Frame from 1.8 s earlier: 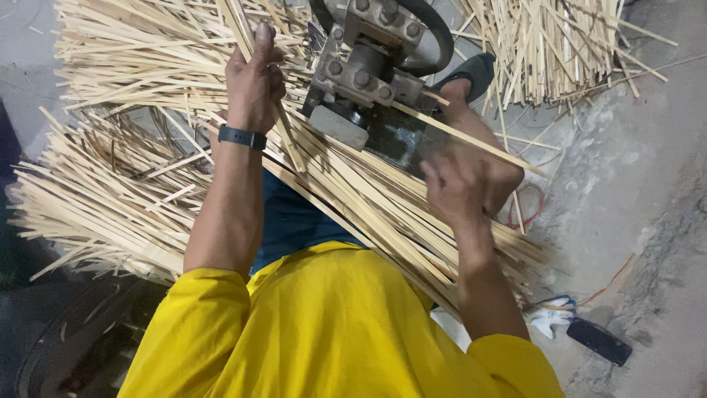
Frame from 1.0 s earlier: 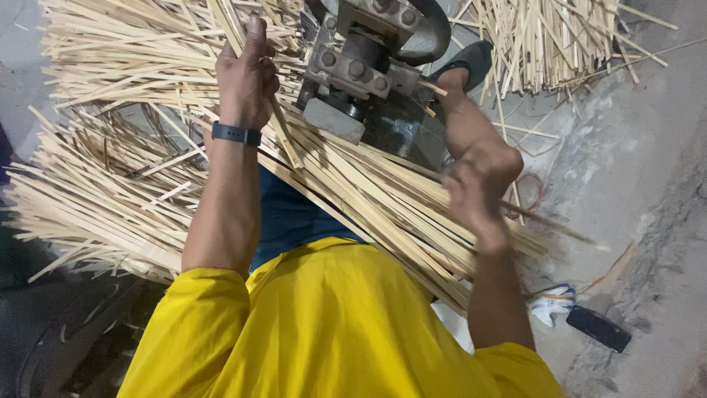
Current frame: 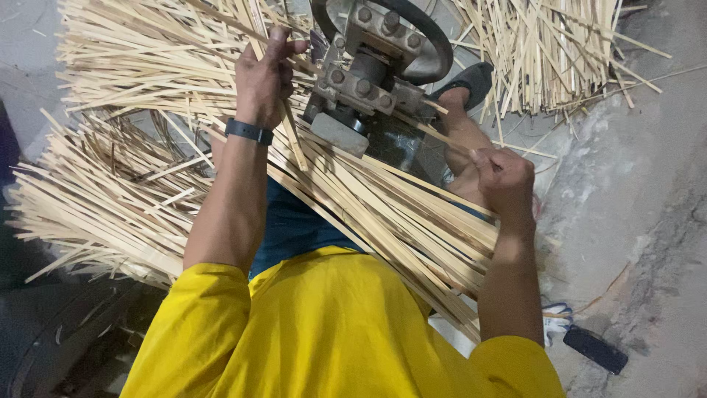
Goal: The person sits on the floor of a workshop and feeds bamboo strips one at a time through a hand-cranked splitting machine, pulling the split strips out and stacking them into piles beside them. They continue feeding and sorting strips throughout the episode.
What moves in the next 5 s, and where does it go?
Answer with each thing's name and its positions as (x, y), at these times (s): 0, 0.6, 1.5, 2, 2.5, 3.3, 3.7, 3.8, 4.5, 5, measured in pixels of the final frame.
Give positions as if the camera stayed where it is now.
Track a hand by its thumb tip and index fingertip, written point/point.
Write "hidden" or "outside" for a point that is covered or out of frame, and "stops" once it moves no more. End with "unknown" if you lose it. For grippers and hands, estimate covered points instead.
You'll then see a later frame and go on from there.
bunch of split bamboo strips: (274, 72) (244, 69) (349, 82) (257, 110) (143, 70) (311, 86) (429, 55) (417, 52) (107, 49) (234, 60)
bamboo strip: (420, 125) (271, 62) hidden hidden hidden hidden hidden hidden hidden hidden
bamboo strip: hidden (462, 186) (414, 147) (394, 98) hidden hidden hidden hidden hidden hidden
bamboo strip: hidden hidden hidden hidden (448, 194) (463, 165) (474, 119) (488, 116) hidden hidden
bamboo strip: hidden hidden hidden hidden hidden hidden hidden hidden (475, 175) (526, 171)
left hand: (279, 31)/(283, 38) (227, 14)/(241, 21) (344, 110)/(353, 115) (277, 107)/(287, 117) (93, 24)/(126, 17) (338, 85)/(355, 95) (417, 102)/(427, 88) (418, 102)/(437, 93) outside (238, 12)/(240, 29)
right hand: (473, 153)/(476, 151) (466, 191)/(471, 187) (486, 146)/(492, 149) (532, 129)/(522, 135) (416, 180)/(420, 176) (505, 163)/(519, 165) (511, 126)/(509, 122) (537, 107)/(524, 107) (480, 173)/(485, 169) (487, 142)/(492, 142)

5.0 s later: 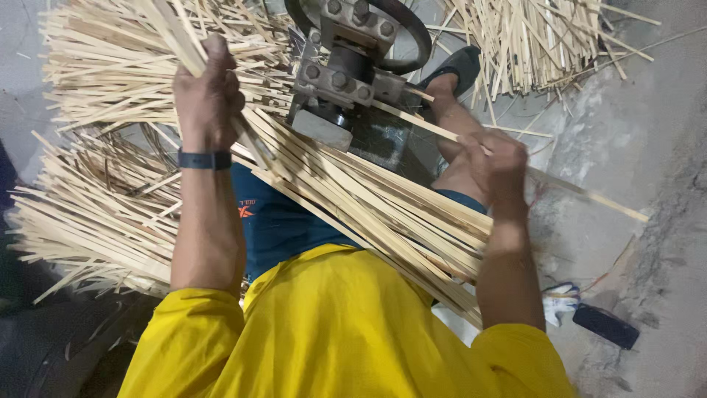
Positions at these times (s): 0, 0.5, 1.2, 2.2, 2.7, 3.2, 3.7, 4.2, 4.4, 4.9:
bunch of split bamboo strips: (215, 83) (235, 93) (235, 95) (269, 143) (80, 249) hidden hidden hidden hidden hidden
bamboo strip: (508, 163) (404, 114) hidden hidden hidden hidden hidden hidden hidden hidden
bamboo strip: hidden hidden (523, 188) (417, 87) hidden hidden hidden hidden hidden hidden
bamboo strip: hidden hidden hidden hidden hidden (469, 163) (533, 180) (431, 134) (401, 117) hidden
left hand: (215, 39)/(219, 53) (231, 48)/(239, 63) (229, 51)/(242, 53) (286, 130)/(293, 140) (82, 229)/(72, 243) (167, 149)/(123, 146) (262, 64)/(261, 55) (266, 62)/(256, 68) (275, 64)/(280, 73) (209, 35)/(194, 45)
right hand: (467, 138)/(472, 138) (441, 171)/(450, 175) (516, 181)/(526, 178) (530, 72)/(568, 58) (399, 175)/(401, 169) (503, 166)/(503, 165) (512, 167)/(522, 172) (453, 148)/(456, 145) (422, 180)/(427, 176) (512, 175)/(513, 177)

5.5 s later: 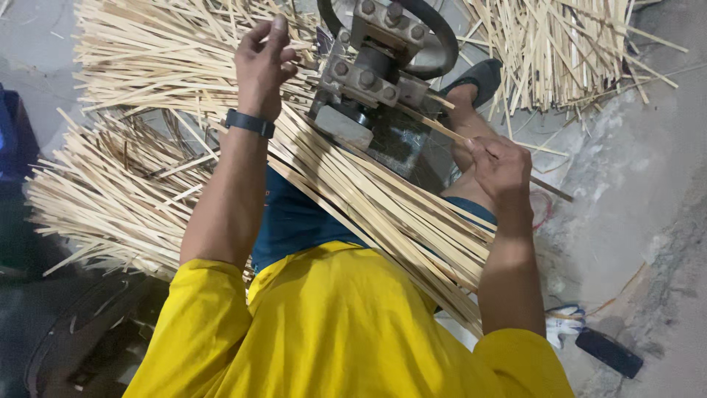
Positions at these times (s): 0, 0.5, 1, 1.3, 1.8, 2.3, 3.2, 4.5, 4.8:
small bunch of split bamboo strips: hidden hidden hidden hidden hidden hidden hidden (257, 61) (272, 66)
bamboo strip: hidden hidden (449, 192) (470, 177) (481, 148) (395, 94) hidden hidden hidden
bamboo strip: hidden hidden hidden hidden hidden (443, 182) (530, 174) hidden hidden
bamboo strip: hidden hidden hidden hidden hidden hidden hidden (495, 159) (534, 175)
left hand: (279, 24)/(276, 25) (280, 36)/(272, 36) (280, 37)/(271, 31) (277, 33)/(275, 31) (280, 36)/(281, 40) (358, 95)/(365, 83) (280, 4)/(274, 0) (232, 9)/(256, 16) (253, 20)/(278, 29)
right hand: (474, 144)/(474, 143) (425, 184)/(427, 179) (428, 188)/(436, 183) (504, 182)/(511, 180) (481, 153)/(483, 149) (419, 171)/(420, 165) (519, 159)/(523, 168) (546, 182)/(548, 179) (503, 159)/(505, 155)

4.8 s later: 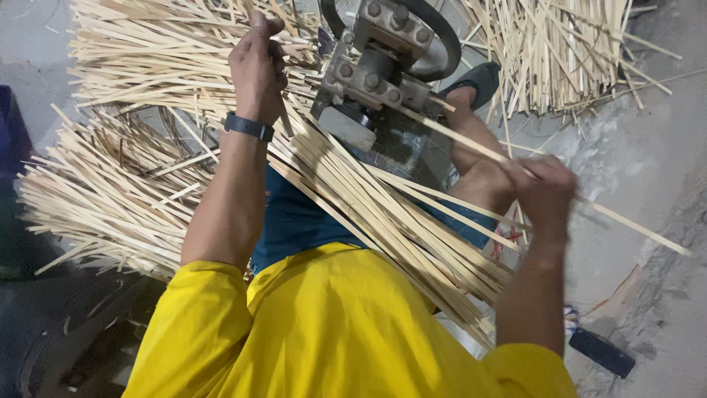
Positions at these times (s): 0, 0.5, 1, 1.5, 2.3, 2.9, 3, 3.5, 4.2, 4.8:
small bunch of split bamboo strips: (274, 66) (268, 77) (274, 79) (409, 98) (211, 77) (243, 70) (256, 76) (284, 68) (279, 74) (279, 75)
bamboo strip: (536, 179) (423, 118) hidden hidden hidden hidden hidden hidden hidden hidden
bamboo strip: hidden (433, 193) (477, 197) (443, 143) hidden hidden hidden hidden hidden hidden
bamboo strip: hidden hidden hidden hidden (459, 190) (551, 187) (542, 184) (442, 126) hidden hidden
bamboo strip: hidden hidden hidden hidden hidden hidden hidden hidden (450, 195) (500, 189)
left hand: (257, 20)/(281, 29) (251, 24)/(272, 29) (279, 34)/(293, 35) (388, 137)/(400, 127) (159, 10)/(175, 6) (236, 23)/(255, 31) (257, 26)/(266, 38) (289, 23)/(299, 36) (276, 23)/(284, 41) (280, 28)/(286, 38)
right hand: (504, 163)/(507, 159) (418, 185)/(417, 184) (540, 203)/(548, 205) (491, 138)/(499, 138) (434, 174)/(443, 171) (550, 183)/(557, 181) (527, 172)/(531, 171) (457, 159)/(463, 154) (440, 182)/(439, 179) (494, 184)/(502, 187)

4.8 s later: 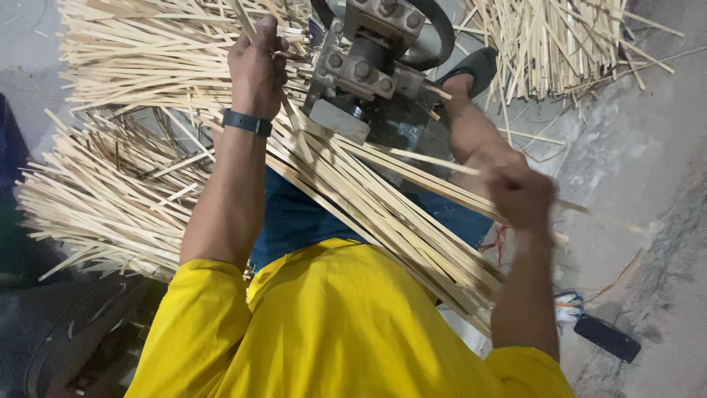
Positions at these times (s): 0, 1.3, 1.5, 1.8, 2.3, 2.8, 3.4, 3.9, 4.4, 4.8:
bamboo strip: hidden (489, 162) (543, 167) (463, 130) hidden hidden hidden hidden hidden hidden
bamboo strip: hidden hidden hidden hidden (455, 166) (510, 153) hidden hidden hidden hidden
bamboo strip: hidden (442, 191) (442, 191) (442, 191) (442, 191) (442, 191) (494, 182) (495, 174) (539, 175) (428, 114)
left hand: (267, 21)/(274, 31) (254, 23)/(262, 41) (260, 24)/(267, 41) (266, 26)/(272, 41) (267, 24)/(272, 41) (273, 25)/(278, 38) (270, 26)/(276, 37) (263, 29)/(270, 38) (260, 30)/(263, 38) (282, 23)/(284, 31)
right hand: (492, 172)/(499, 174) (521, 165)/(520, 169) (538, 158)/(543, 162) (441, 150)/(447, 137) (464, 169)/(470, 167) (462, 145)/(473, 135) (481, 171)/(483, 179) (518, 185)/(522, 180) (536, 170)/(539, 168) (475, 135)/(478, 129)

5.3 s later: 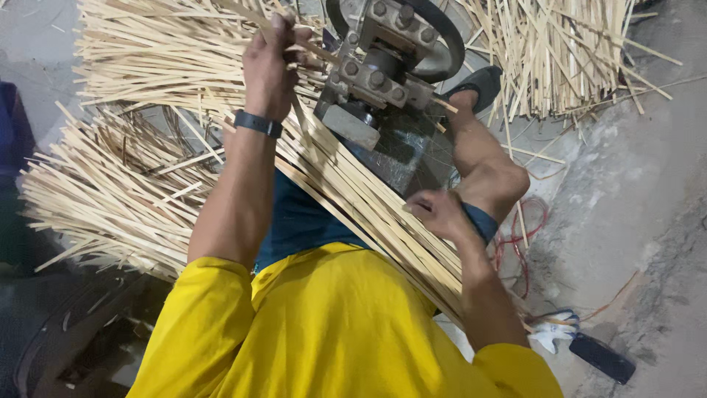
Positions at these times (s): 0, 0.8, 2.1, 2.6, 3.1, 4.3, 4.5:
small bunch of split bamboo strips: (282, 72) (259, 71) (275, 78) (284, 79) (288, 80) (330, 99) (315, 95)
bamboo strip: hidden hidden (497, 187) (492, 161) hidden hidden hidden
bamboo strip: hidden hidden hidden hidden (431, 183) (413, 133) (402, 122)
left hand: (274, 20)/(292, 24) (253, 23)/(270, 34) (275, 29)/(278, 48) (293, 36)/(294, 46) (292, 35)/(298, 48) (359, 105)/(361, 79) (350, 95)/(354, 83)
right hand: (411, 204)/(413, 197) (549, 180)/(552, 182) (524, 192)/(521, 188) (470, 161)/(474, 150) (419, 180)/(422, 177) (474, 192)/(480, 183) (466, 178)/(469, 172)

